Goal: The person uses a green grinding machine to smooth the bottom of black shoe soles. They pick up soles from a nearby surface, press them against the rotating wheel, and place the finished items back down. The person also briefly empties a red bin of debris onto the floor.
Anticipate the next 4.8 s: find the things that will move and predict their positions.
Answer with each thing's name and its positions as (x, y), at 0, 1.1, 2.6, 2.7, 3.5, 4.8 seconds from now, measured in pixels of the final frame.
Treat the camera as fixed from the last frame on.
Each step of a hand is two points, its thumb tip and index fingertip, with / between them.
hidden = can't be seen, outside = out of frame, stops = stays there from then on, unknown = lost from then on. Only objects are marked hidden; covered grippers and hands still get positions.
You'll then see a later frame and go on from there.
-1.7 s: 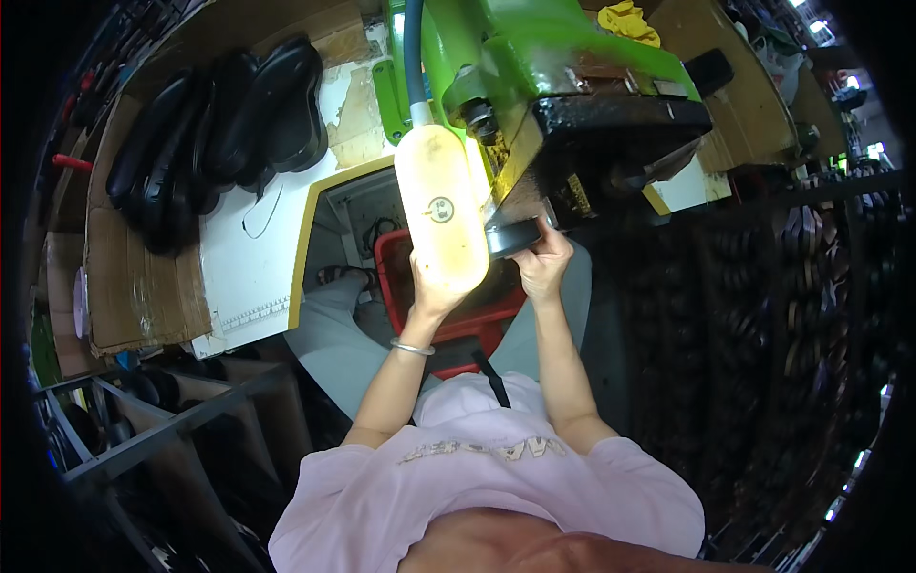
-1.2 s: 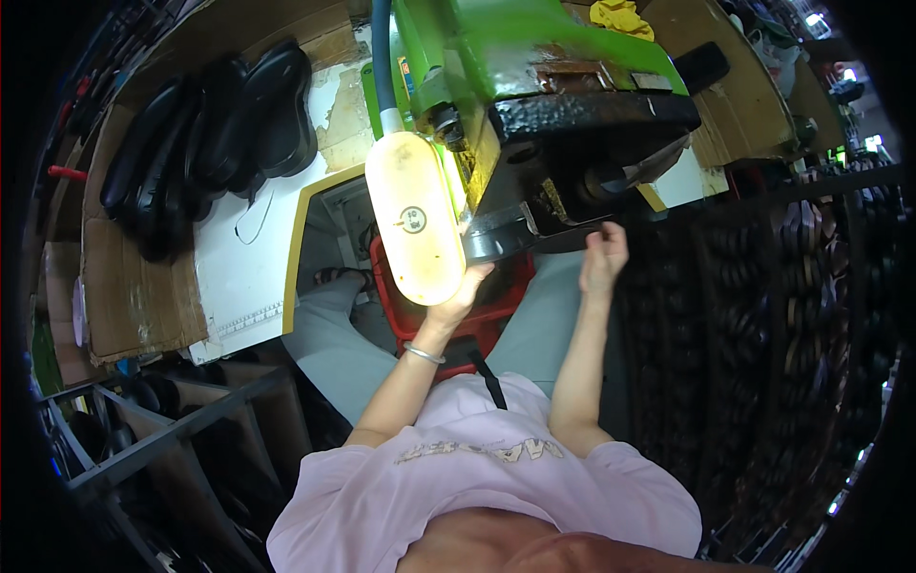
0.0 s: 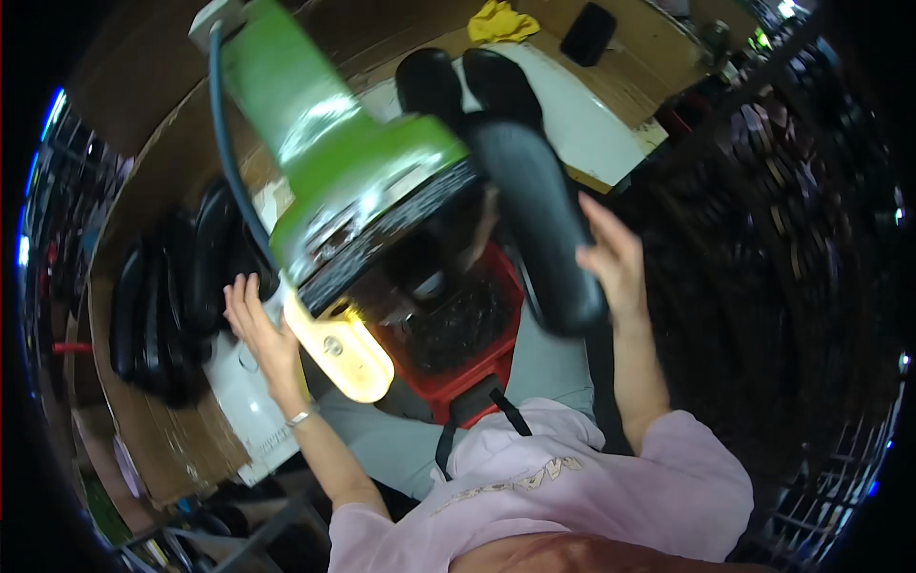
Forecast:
black shoe sole: (541, 226) (508, 87) stops
black shoe sole: (212, 258) (461, 343) (461, 294) (460, 294) (413, 326) (477, 279)
left hand: (282, 309)/(257, 278) (444, 412)/(417, 394) (421, 378)/(378, 339) (421, 379)/(377, 340) (386, 368)/(366, 356) (417, 328)/(397, 321)
right hand: (580, 249)/(579, 199) (574, 132)/(571, 127) (511, 248)/(535, 185) (509, 249)/(534, 186) (454, 299)/(467, 259) (537, 251)/(557, 216)

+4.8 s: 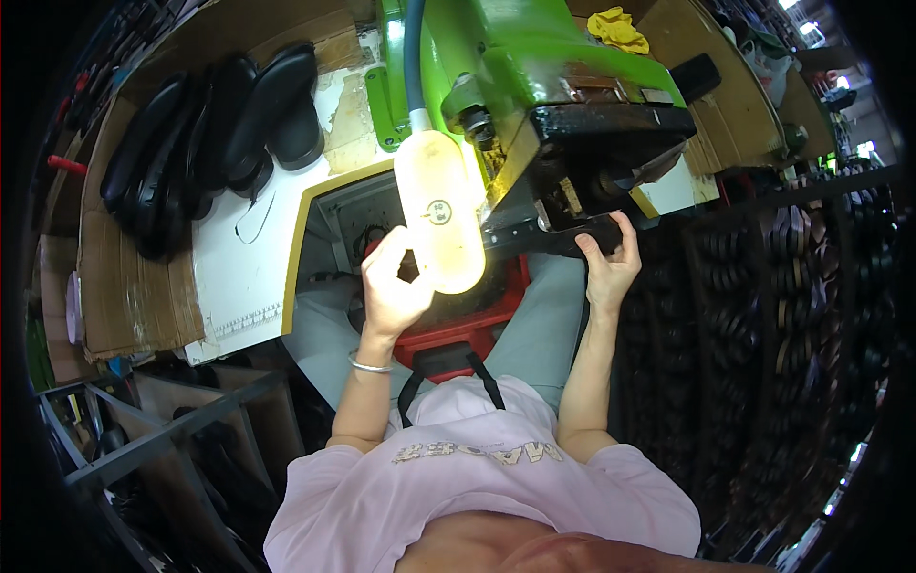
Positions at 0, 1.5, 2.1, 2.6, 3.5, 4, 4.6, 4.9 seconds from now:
black shoe sole: (512, 238) (507, 247) (484, 249) (525, 284) (598, 62) hidden hidden hidden
black shoe sole: (295, 126) (295, 126) (295, 126) (295, 126) (259, 181) (489, 275) (427, 259) (419, 257)
left hand: (442, 260)/(427, 244) (493, 269)/(461, 239) (391, 296)/(359, 265) (472, 364)/(463, 353) (248, 240)/(229, 233) (437, 326)/(411, 297) (389, 297)/(355, 274) (363, 294)/(336, 272)
right hand: (575, 236)/(605, 213) (562, 237)/(574, 228) (529, 240)/(579, 208) (534, 312)/(566, 253) (542, 173)/(558, 152) (554, 255)/(583, 209) (498, 249)/(562, 190) (485, 250)/(532, 209)

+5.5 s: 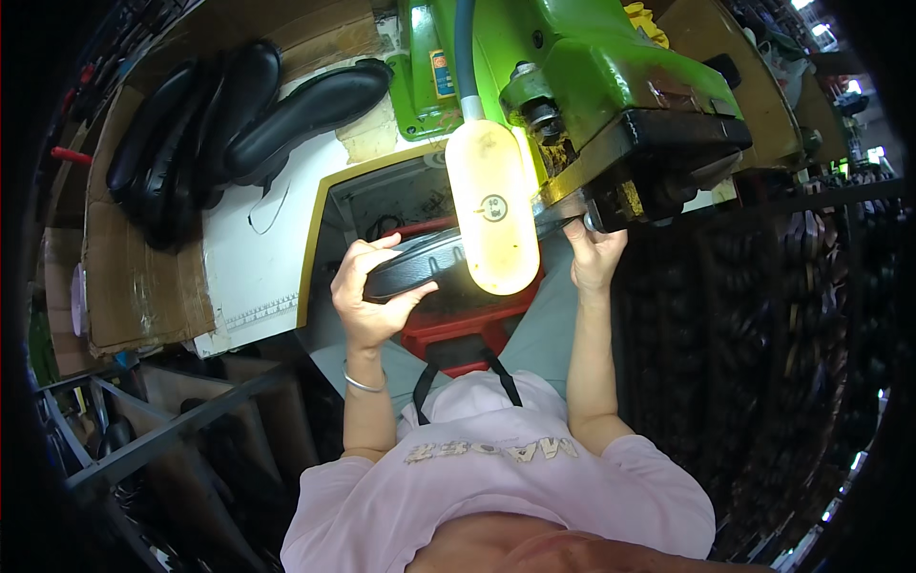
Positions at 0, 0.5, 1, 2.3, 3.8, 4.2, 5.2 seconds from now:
black shoe sole: (465, 251) (449, 249) (528, 229) (493, 249) (569, 286) (675, 146) hidden
black shoe sole: (306, 116) (306, 116) (306, 116) (306, 116) (306, 116) (291, 116) (527, 267)
left hand: (436, 285)/(397, 255) (396, 272)/(375, 244) (518, 251)/(500, 229) (441, 270)/(428, 249) (490, 346)/(501, 341) (273, 162)/(262, 133) (467, 311)/(454, 287)
right hand: (564, 222)/(600, 181) (512, 239)/(545, 209) (537, 236)/(546, 209) (497, 255)/(543, 219) (561, 303)/(574, 265) (677, 166)/(680, 150) (578, 263)/(611, 201)

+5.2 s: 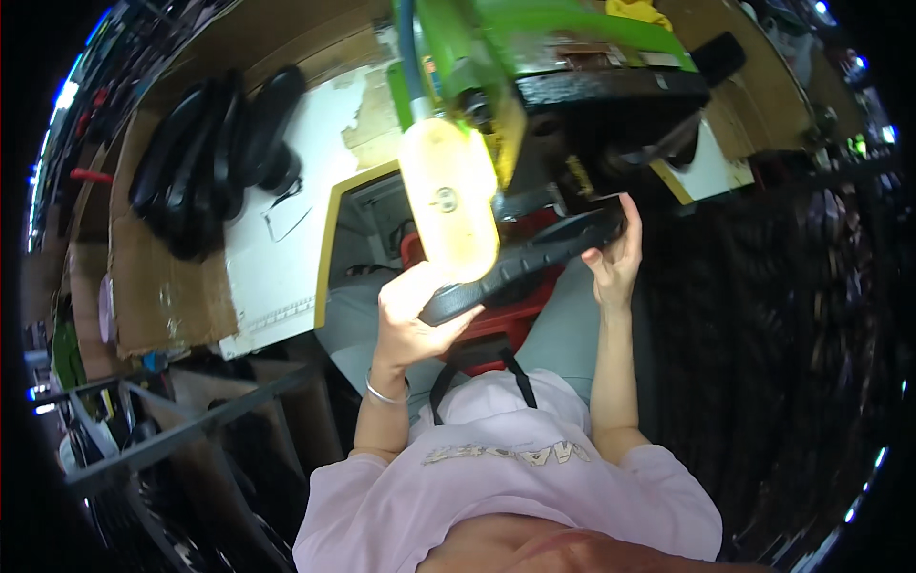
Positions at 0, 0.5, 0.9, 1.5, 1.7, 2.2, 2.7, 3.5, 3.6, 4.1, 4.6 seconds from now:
black shoe sole: (522, 262) (507, 239) (449, 250) (467, 246) (453, 248) (473, 245) (528, 233) (527, 231) (499, 248) (501, 240) (541, 232)
left hand: (471, 307)/(456, 284) (443, 278)/(422, 261) (404, 290)/(379, 274) (439, 282)/(411, 266) (420, 285)/(394, 268) (443, 260)/(434, 242) (530, 245)/(512, 232) (446, 262)/(427, 245) (419, 282)/(397, 267) (474, 263)/(461, 232) (536, 256)/(507, 231)
right hand: (583, 258)/(619, 194) (565, 230)/(612, 171) (519, 243)/(584, 178) (565, 217)/(610, 163) (548, 225)/(588, 170) (507, 240)/(545, 214) (543, 244)/(547, 215) (596, 229)/(627, 191) (578, 238)/(607, 196) (514, 249)/(542, 210) (587, 232)/(596, 217)

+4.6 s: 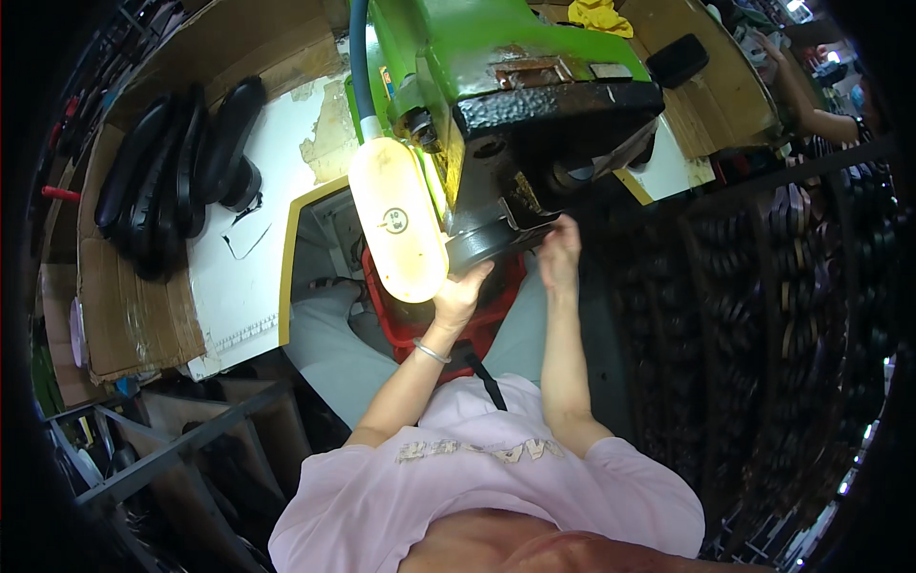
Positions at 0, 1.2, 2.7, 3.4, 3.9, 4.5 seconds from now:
black shoe sole: (498, 238) (590, 250) hidden hidden hidden hidden
black shoe sole: (228, 139) (228, 139) (475, 283) (425, 264) (448, 246) (490, 234)
left hand: (494, 262)/(463, 239) (536, 339)/(568, 317) (417, 353)/(391, 319) (383, 296)/(351, 266) (428, 261)/(416, 236) (470, 251)/(447, 233)
right hand: (545, 234)/(554, 218) (604, 292)/(628, 249) (551, 255)/(567, 206) (493, 241)/(543, 185) (450, 248)/(492, 209) (534, 229)/(545, 207)

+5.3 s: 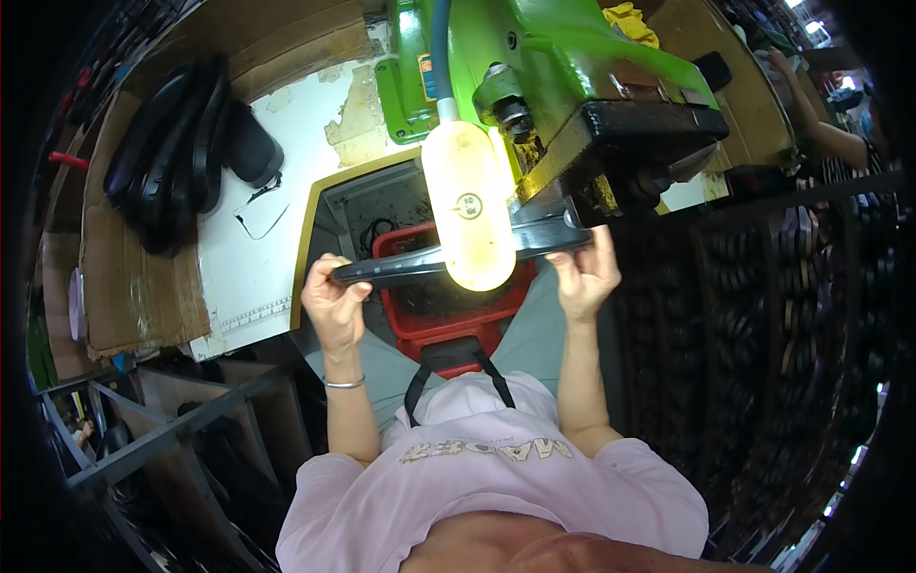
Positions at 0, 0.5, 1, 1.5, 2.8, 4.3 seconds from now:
black shoe sole: (461, 258) (464, 245) (506, 238) (477, 243) (440, 292) (689, 166)
black shoe sole: (209, 136) (209, 136) (209, 136) (209, 136) (209, 136) (461, 300)
left hand: (372, 281)/(347, 274) (406, 267)/(388, 257) (425, 273)/(415, 251) (433, 268)/(421, 239) (401, 338)/(392, 322) (416, 368)/(402, 344)
right hand: (540, 252)/(577, 213) (523, 253)/(558, 212) (556, 242)/(588, 202) (496, 253)/(534, 206) (516, 261)/(532, 230) (542, 259)/(554, 215)

